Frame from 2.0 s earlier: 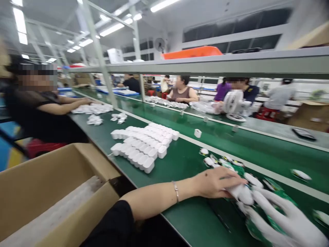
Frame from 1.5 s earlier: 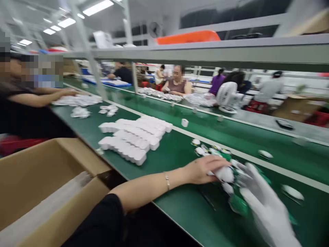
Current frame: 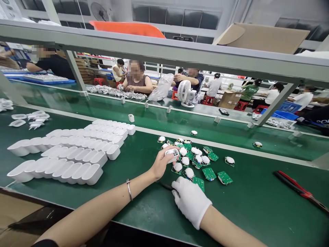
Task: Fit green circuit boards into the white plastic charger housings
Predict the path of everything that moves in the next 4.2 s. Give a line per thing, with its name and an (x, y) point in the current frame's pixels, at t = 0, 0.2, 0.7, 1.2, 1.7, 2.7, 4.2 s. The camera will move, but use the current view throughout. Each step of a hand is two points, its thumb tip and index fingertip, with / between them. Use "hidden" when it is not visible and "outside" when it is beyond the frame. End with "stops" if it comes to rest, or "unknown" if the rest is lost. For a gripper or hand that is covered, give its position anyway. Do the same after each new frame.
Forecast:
white plastic charger housing: (172, 154) (169, 155) (179, 166) (180, 165) (182, 163) (134, 159) (180, 159)
green circuit board with white cap: (174, 154) (173, 154) (175, 166) (173, 168) (173, 166) (167, 156) (172, 166)
black tweezers: (167, 187) (178, 195) (183, 163) (179, 165) (177, 165) (170, 132) (176, 163)
left hand: (175, 154)/(179, 150) (173, 155)/(178, 150) (173, 168)/(178, 165) (171, 169)/(175, 167) (171, 168)/(174, 166) (165, 156)/(168, 154) (172, 165)/(174, 163)
right hand: (176, 191)/(174, 194) (188, 208)/(187, 209) (192, 169)/(181, 162) (190, 172)/(176, 163) (193, 176)/(178, 165) (168, 133)/(169, 132) (190, 168)/(179, 160)

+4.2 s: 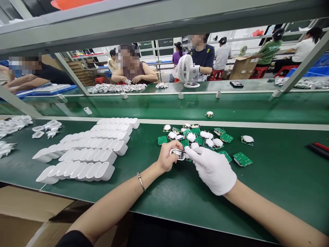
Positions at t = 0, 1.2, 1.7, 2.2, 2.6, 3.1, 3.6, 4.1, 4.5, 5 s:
white plastic charger housing: (178, 154) (162, 124) stops
white plastic charger housing: (135, 123) (135, 123) (137, 123) (152, 129) (156, 136) (184, 140) (186, 151) (188, 153) (187, 151) (187, 150)
green circuit board with white cap: (209, 115) hidden hidden (208, 137) (208, 142) (197, 148) (193, 161) (196, 160) (193, 159) (190, 156)
black tweezers: (184, 152) (181, 170) stops
left hand: (178, 155)/(181, 152) (160, 127)/(158, 119) (140, 129)/(139, 122) (154, 133)/(147, 127) (153, 145)/(155, 132) (186, 153)/(188, 136) (185, 158)/(195, 145) (187, 161)/(196, 145) (185, 158)/(195, 144) (184, 155)/(195, 144)
right hand: (199, 155)/(186, 148) (184, 120)/(185, 118) unknown

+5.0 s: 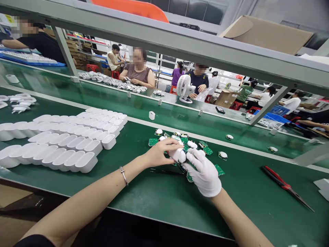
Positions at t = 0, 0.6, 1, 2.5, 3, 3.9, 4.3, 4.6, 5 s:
white plastic charger housing: (176, 154) (183, 161) (184, 159) (191, 155) (174, 144) (181, 152) (183, 155) (185, 156) (184, 153)
green circuit board with white cap: (182, 156) (186, 163) hidden (185, 161) (170, 146) (175, 157) (175, 159) (175, 160) (172, 156)
black tweezers: (167, 172) hidden hidden hidden (159, 181) (181, 155) (182, 157) (181, 159) (184, 160)
left hand: (173, 158)/(185, 149) (182, 167)/(186, 153) (183, 166)/(186, 155) (178, 163)/(187, 148) (173, 144)/(176, 137) (180, 161)/(180, 155) (178, 164)/(179, 156) (175, 165)/(179, 158) (173, 161)/(177, 154)
right hand: (185, 160)/(182, 155) (187, 158)/(186, 145) (187, 157)/(184, 152) (188, 153)/(180, 155) (174, 172)/(170, 177) (193, 157)/(184, 151) (191, 159)/(183, 155) (192, 162)/(184, 156) (194, 162)/(186, 161)

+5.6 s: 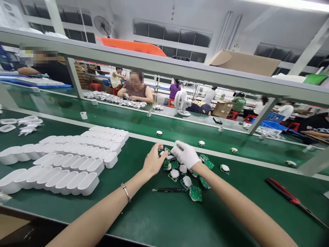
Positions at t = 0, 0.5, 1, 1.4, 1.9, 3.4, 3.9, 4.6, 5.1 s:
white plastic charger housing: (175, 150) (166, 138) stops
white plastic charger housing: (125, 135) (125, 135) (125, 136) (133, 140) (154, 140) (174, 164) (175, 165) (175, 166) (147, 143)
green circuit board with white cap: (159, 133) (159, 155) (160, 184) (160, 217) (159, 199) (183, 167) (183, 167) (183, 167) (146, 141)
left hand: (166, 151)/(165, 147) (145, 145)/(145, 142) (130, 146)/(132, 138) (146, 147)/(144, 141) (156, 147)/(154, 136) (178, 171)/(184, 158) (180, 173)/(185, 158) (183, 173)/(185, 159) (150, 143)/(146, 138)
right hand: (175, 149)/(174, 147) (156, 131)/(157, 127) unknown

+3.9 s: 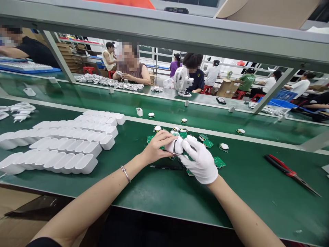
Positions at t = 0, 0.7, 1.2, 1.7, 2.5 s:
white plastic charger housing: (172, 145) (172, 146) (144, 125) (140, 127) (137, 126)
green circuit board with white cap: (178, 147) (178, 147) (142, 123) (136, 125) (133, 124)
green circuit board with white cap: (151, 115) (151, 115) (151, 115) (151, 115) (82, 84)
left hand: (176, 153)/(180, 138) (178, 153)/(180, 139) (146, 125)/(141, 121) (140, 125)/(137, 123) (136, 123)/(134, 122)

